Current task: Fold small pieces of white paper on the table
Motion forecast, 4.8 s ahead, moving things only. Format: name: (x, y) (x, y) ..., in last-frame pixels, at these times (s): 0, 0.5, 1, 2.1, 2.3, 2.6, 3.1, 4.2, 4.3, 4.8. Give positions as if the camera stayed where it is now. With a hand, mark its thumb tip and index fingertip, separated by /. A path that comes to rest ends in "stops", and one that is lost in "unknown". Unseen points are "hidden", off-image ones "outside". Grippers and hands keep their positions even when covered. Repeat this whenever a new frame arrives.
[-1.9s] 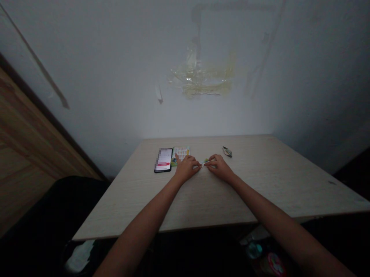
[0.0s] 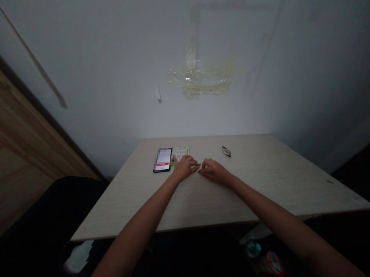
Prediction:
right hand: (202, 174)/(198, 174) (207, 167)/(203, 167) (207, 165)/(204, 164) (209, 162)/(207, 160) (209, 161)/(208, 159) (210, 161)/(208, 158) (207, 162)/(207, 162) (201, 171)/(207, 162) (201, 172)/(207, 162) (208, 164)/(207, 163)

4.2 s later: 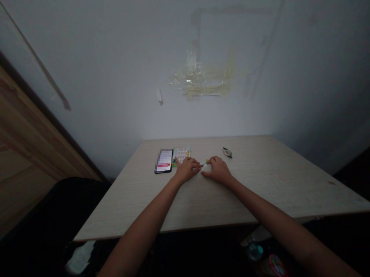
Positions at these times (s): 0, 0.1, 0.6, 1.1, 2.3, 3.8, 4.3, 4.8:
left hand: (200, 169)/(203, 167) (200, 169)/(203, 166) (203, 169)/(203, 167) (202, 170)/(203, 166) (202, 170)/(203, 167) (204, 165)/(202, 163) (203, 164)/(202, 163) (203, 164)/(202, 158)
right hand: (202, 173)/(208, 163) (202, 173)/(208, 163) (209, 165)/(208, 165) (209, 165)/(209, 164) (210, 165)/(210, 161) (204, 162)/(203, 161) stops

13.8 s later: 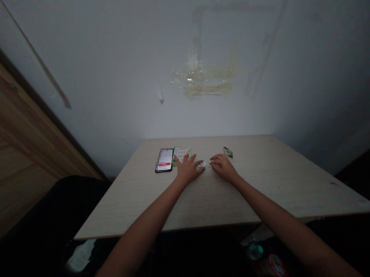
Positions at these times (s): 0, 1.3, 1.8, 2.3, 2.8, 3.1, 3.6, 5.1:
left hand: (206, 168)/(203, 161) (201, 165)/(203, 161) (200, 166)/(201, 164) (198, 168)/(201, 163) (198, 168)/(199, 167) (198, 168)/(198, 167) (200, 169)/(198, 169) (199, 166)/(199, 167)
right hand: (212, 165)/(209, 165) (208, 173)/(202, 170) (206, 171)/(203, 172) (206, 171)/(204, 172) (206, 171)/(204, 173) (206, 171)/(205, 173) (207, 171)/(203, 171) (206, 164)/(207, 165)

